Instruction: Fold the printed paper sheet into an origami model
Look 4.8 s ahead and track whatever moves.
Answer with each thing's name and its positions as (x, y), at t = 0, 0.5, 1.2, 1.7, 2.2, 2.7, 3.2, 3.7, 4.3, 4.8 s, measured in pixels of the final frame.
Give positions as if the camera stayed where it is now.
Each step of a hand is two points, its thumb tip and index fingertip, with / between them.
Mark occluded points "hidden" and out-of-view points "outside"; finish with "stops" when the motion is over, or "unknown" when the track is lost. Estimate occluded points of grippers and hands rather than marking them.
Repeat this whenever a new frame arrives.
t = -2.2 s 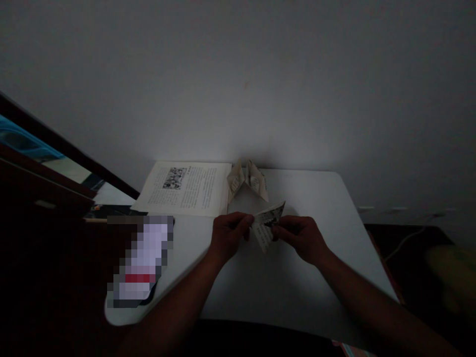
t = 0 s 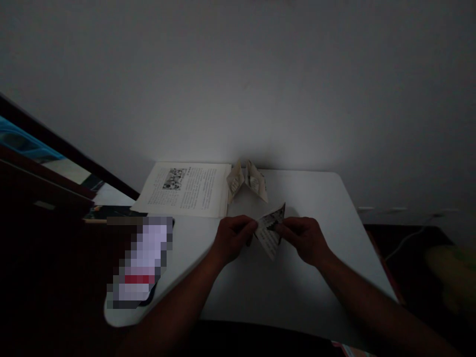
folded printed paper sheet: (271, 230) (272, 233) (273, 242) (273, 248) (274, 242) (262, 234) stops
left hand: (256, 224)/(256, 236) (262, 228)/(258, 242) (267, 233)/(263, 247) (266, 237)/(259, 250) (264, 231)/(267, 226) (254, 221)/(261, 220) (252, 219)/(258, 219) (252, 219)/(258, 220) (248, 215)/(255, 213) (253, 216)/(260, 214)
right hand: (274, 228)/(274, 238) (276, 227)/(270, 235) (281, 221)/(281, 234) (285, 220)/(286, 239) (287, 216)/(288, 234) (271, 238)/(265, 232) (267, 239)/(264, 236) (267, 239)/(265, 236) (269, 232)/(269, 227) (269, 233)/(270, 228)

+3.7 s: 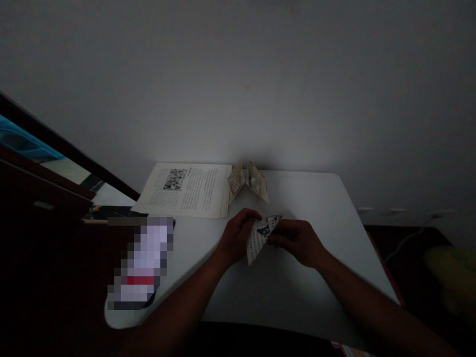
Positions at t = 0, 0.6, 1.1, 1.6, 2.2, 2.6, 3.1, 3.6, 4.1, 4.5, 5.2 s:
folded printed paper sheet: (261, 235) (262, 233) (262, 234) (262, 234) (257, 233) (258, 235) (260, 234) (264, 236) (274, 240) (277, 236) (277, 229)
left hand: (254, 220)/(260, 221) (250, 217)/(256, 214) (255, 217)/(261, 215) (254, 217)/(261, 215) (248, 213)/(262, 222) (248, 212)/(263, 226) (249, 215)/(259, 215) (254, 220)/(262, 218) (263, 231)/(268, 222) (271, 239)/(271, 219) (261, 221)/(259, 235)
right hand: (269, 240)/(266, 238) (270, 233)/(271, 228) (271, 234)/(272, 229) (271, 233)/(270, 231) (269, 241)/(265, 231) (270, 240)/(265, 238) (267, 235)/(261, 230) (267, 236)/(264, 233) (265, 240)/(266, 235) (272, 233)/(276, 235) (277, 226)/(274, 227)

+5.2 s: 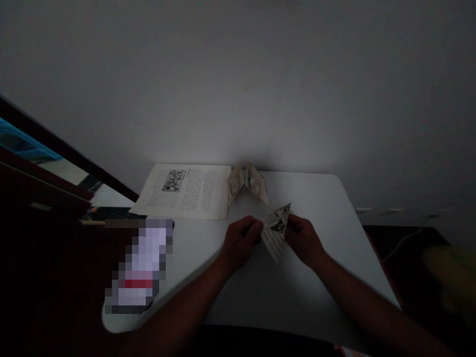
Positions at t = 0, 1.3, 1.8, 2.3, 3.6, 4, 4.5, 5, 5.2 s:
folded printed paper sheet: (276, 230) (273, 247) (272, 259) (270, 262) (267, 261) (272, 258) (261, 236) (260, 234) (244, 221)
left hand: (261, 222)/(259, 236) (271, 241)/(270, 257) (273, 239)/(265, 242) (273, 243)/(266, 244) (266, 228)/(260, 237) (262, 226)/(250, 244) (264, 227)/(255, 239) (260, 227)/(253, 242) (244, 216)/(240, 237)
right hand: (276, 228)/(273, 228) (275, 238)/(283, 250) (272, 248)/(282, 257) (270, 249)/(279, 259) (265, 245)/(278, 257) (263, 236)/(271, 249) (270, 233)/(272, 242) (272, 229)/(275, 236) (277, 224)/(276, 228)

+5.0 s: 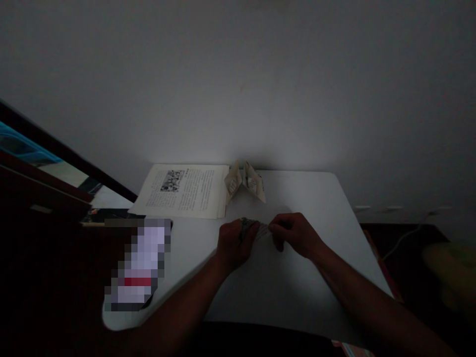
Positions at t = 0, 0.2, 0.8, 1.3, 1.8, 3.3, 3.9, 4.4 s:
folded printed paper sheet: (257, 232) (241, 220) (256, 250) (265, 255) (260, 237) (260, 223) stops
left hand: (256, 225)/(250, 240) (241, 215)/(236, 235) (257, 230)/(258, 233) (267, 235)/(260, 247) (256, 221)/(255, 230) (255, 219)/(252, 236) (262, 225)/(259, 229) (261, 226)/(262, 228)
right hand: (269, 227)/(271, 234) (274, 222)/(273, 226) (269, 231)/(270, 239) (269, 227)/(272, 240) (262, 233)/(267, 247) (271, 215)/(271, 225) (264, 230)/(259, 216) (267, 229)/(260, 216)

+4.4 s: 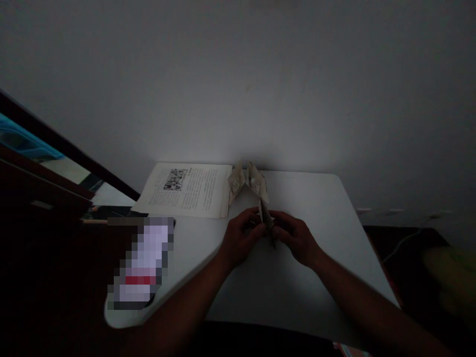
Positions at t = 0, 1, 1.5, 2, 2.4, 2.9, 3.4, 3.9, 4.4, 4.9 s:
folded printed paper sheet: (266, 222) (279, 219) (271, 227) (259, 222) (259, 225) (258, 222) (259, 224) (259, 224) (261, 226) (261, 228)
left hand: (266, 226)/(266, 228) (267, 227)/(266, 215) (276, 237)/(273, 225) (266, 223)/(261, 221) (267, 225)/(263, 224) (265, 226)/(263, 219) (268, 229)/(269, 221) (268, 227)/(267, 224) (268, 227)/(266, 225) (267, 229)/(265, 229)
right hand: (271, 229)/(264, 216) (290, 220)/(266, 235) (283, 228)/(256, 245) (273, 225)/(270, 215) (276, 219)/(269, 221) (274, 219)/(268, 222) (273, 224)/(267, 222) (270, 223)/(266, 224) (274, 223)/(273, 230) (274, 226)/(276, 232)

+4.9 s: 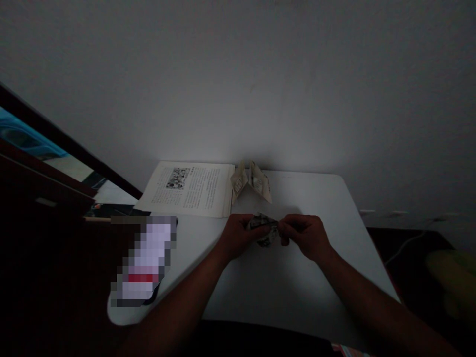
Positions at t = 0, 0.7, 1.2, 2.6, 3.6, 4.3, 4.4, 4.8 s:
folded printed paper sheet: (265, 228) (272, 223) (271, 222) (273, 222) (268, 225) (267, 220) stops
left hand: (271, 229)/(268, 229) (262, 223)/(269, 216) (271, 237)/(265, 208) (270, 232)/(271, 224) (278, 251)/(266, 207) (274, 238)/(264, 209) (273, 235)/(264, 210) (268, 227)/(263, 219)
right hand: (278, 226)/(280, 232) (286, 218)/(286, 224) (286, 218)/(286, 223) (287, 218)/(288, 221) (282, 221)/(283, 226) stops

